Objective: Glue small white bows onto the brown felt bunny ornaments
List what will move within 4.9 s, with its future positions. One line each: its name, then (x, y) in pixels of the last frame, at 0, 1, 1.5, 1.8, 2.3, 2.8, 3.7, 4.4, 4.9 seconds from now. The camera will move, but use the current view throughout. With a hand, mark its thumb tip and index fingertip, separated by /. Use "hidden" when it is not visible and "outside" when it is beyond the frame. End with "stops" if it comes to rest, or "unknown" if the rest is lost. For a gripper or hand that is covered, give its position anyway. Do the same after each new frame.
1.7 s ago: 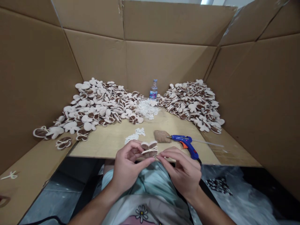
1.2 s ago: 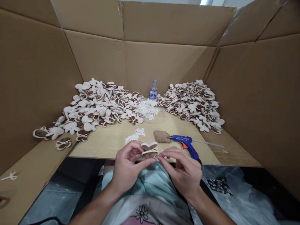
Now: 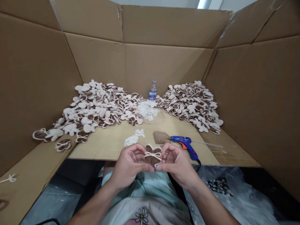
brown felt bunny ornament with bow: (133, 121) (133, 121) (133, 121) (133, 121) (133, 121) (133, 121) (133, 121) (131, 126) (129, 130)
blue hot glue gun: (186, 143) (186, 143) (186, 143) (186, 143) (186, 143) (186, 143) (186, 143) (185, 142) (190, 136)
left hand: (158, 173)/(145, 156) (158, 177)/(147, 159) (155, 172)/(147, 155) (152, 162)/(147, 152) (154, 164)/(148, 153) (152, 166)/(148, 154) (132, 138)/(131, 138) unknown
right hand: (156, 171)/(163, 157) (158, 177)/(160, 157) (163, 165)/(162, 152) (171, 139)/(167, 146) (154, 165)/(157, 148) (153, 160)/(150, 157) (189, 136)/(185, 137) (184, 148)/(192, 152) (188, 143)/(192, 147)

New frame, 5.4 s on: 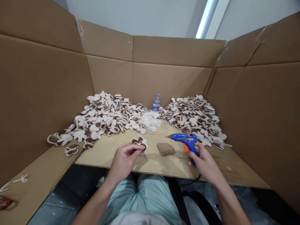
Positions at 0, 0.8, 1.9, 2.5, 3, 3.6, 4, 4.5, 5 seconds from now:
brown felt bunny ornament with bow: (139, 145) (144, 152) (144, 151) (144, 151) (138, 145) (128, 140) (125, 142) (124, 142) (133, 145)
blue hot glue gun: (188, 141) (175, 150) (177, 150) (179, 149) (189, 147) (191, 156) stops
left hand: (143, 149)/(145, 149) (148, 158)/(151, 153) (147, 157)/(151, 153) (147, 157)/(150, 152) (141, 150)/(143, 146) (133, 144)/(134, 139) (130, 144)/(133, 139) (130, 145)/(133, 139) (138, 150)/(142, 146)
right hand: (187, 151)/(188, 147) (173, 160)/(174, 160) (177, 160)/(177, 160) (178, 158)/(179, 160) (187, 153)/(188, 156) (189, 154)/(192, 158) (153, 152)/(150, 145) (148, 147)/(146, 148) (155, 154)/(153, 155)

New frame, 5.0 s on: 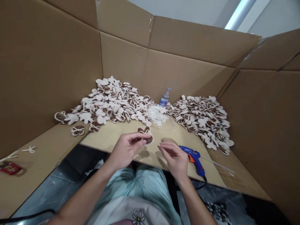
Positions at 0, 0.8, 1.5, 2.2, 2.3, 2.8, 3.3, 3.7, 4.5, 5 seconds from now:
brown felt bunny ornament with bow: (145, 135) (157, 144) (157, 145) (161, 151) (161, 151) (162, 152) (163, 154) (165, 153) (162, 154) (159, 158)
small white label: (159, 146) (170, 155) (174, 159) (168, 160) (168, 160) (169, 161) (169, 163) (168, 163) (166, 162) (165, 163)
left hand: (147, 141)/(152, 137) (162, 158)/(164, 147) (163, 161)/(164, 147) (165, 161)/(167, 154) (165, 162)/(168, 155) (164, 162)/(169, 156) (165, 161)/(169, 161) (165, 161)/(173, 157) (167, 165)/(167, 160) (164, 167)/(150, 160)
right hand: (162, 148)/(159, 148) (172, 157)/(178, 155) (174, 161)/(176, 160) (170, 164)/(175, 163) (170, 164)/(175, 163) (170, 163)/(176, 165) (167, 171)/(173, 157) (171, 163)/(176, 161) (173, 167)/(172, 157) (167, 163)/(161, 158)

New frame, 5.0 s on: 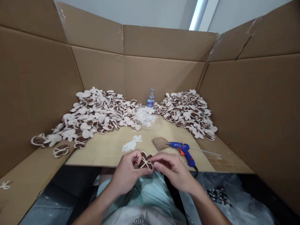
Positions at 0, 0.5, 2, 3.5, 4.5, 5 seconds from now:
brown felt bunny ornament with bow: (146, 162) (148, 159) (126, 138) (155, 152) hidden hidden
small white label: (152, 165) (152, 166) hidden (157, 157) hidden hidden
left hand: (152, 170)/(138, 166) (155, 180)/(146, 163) (126, 138)/(126, 138) (122, 137)/(125, 139) (116, 136)/(115, 136) (120, 138)/(117, 142)
right hand: (153, 164)/(148, 162) (155, 157)/(151, 158) (171, 142)/(168, 141) (159, 150)/(153, 147) (179, 140)/(176, 133) (171, 141)/(174, 145)

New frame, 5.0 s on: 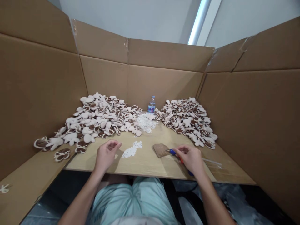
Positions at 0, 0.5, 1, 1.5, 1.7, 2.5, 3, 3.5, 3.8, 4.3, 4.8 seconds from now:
tiny white piece: hidden hidden hidden hidden (124, 152) (129, 150) (127, 172) hidden hidden hidden hidden
left hand: (121, 144)/(119, 147) (125, 146)/(121, 149) (122, 149)/(122, 149) (121, 146)/(123, 148) (121, 147)/(121, 149) (126, 150)/(124, 153) (128, 165)/(126, 169) (126, 173)/(125, 177) (126, 175)/(126, 179) (115, 162)/(119, 162) (76, 189)/(81, 175)
right hand: (172, 147)/(175, 152) (160, 155)/(158, 157) (141, 154)/(138, 156) (126, 152)/(124, 151) (126, 152)/(126, 154) (132, 150)/(134, 151) (131, 177)/(129, 167) (130, 180)/(129, 178) (131, 181)/(128, 176) (121, 162)/(120, 163) unknown

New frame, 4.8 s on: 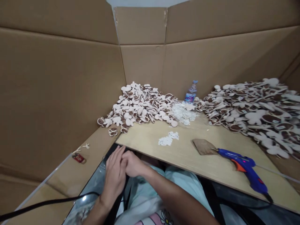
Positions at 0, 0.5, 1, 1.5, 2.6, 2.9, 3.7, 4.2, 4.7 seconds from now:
left hand: (123, 157)/(126, 148) (117, 164)/(121, 160) (123, 169)/(126, 171) (125, 167)/(131, 163) (108, 167)/(113, 159) (124, 163)/(124, 167) (140, 182)/(143, 185) (137, 186)/(143, 189) (141, 184)/(136, 182)

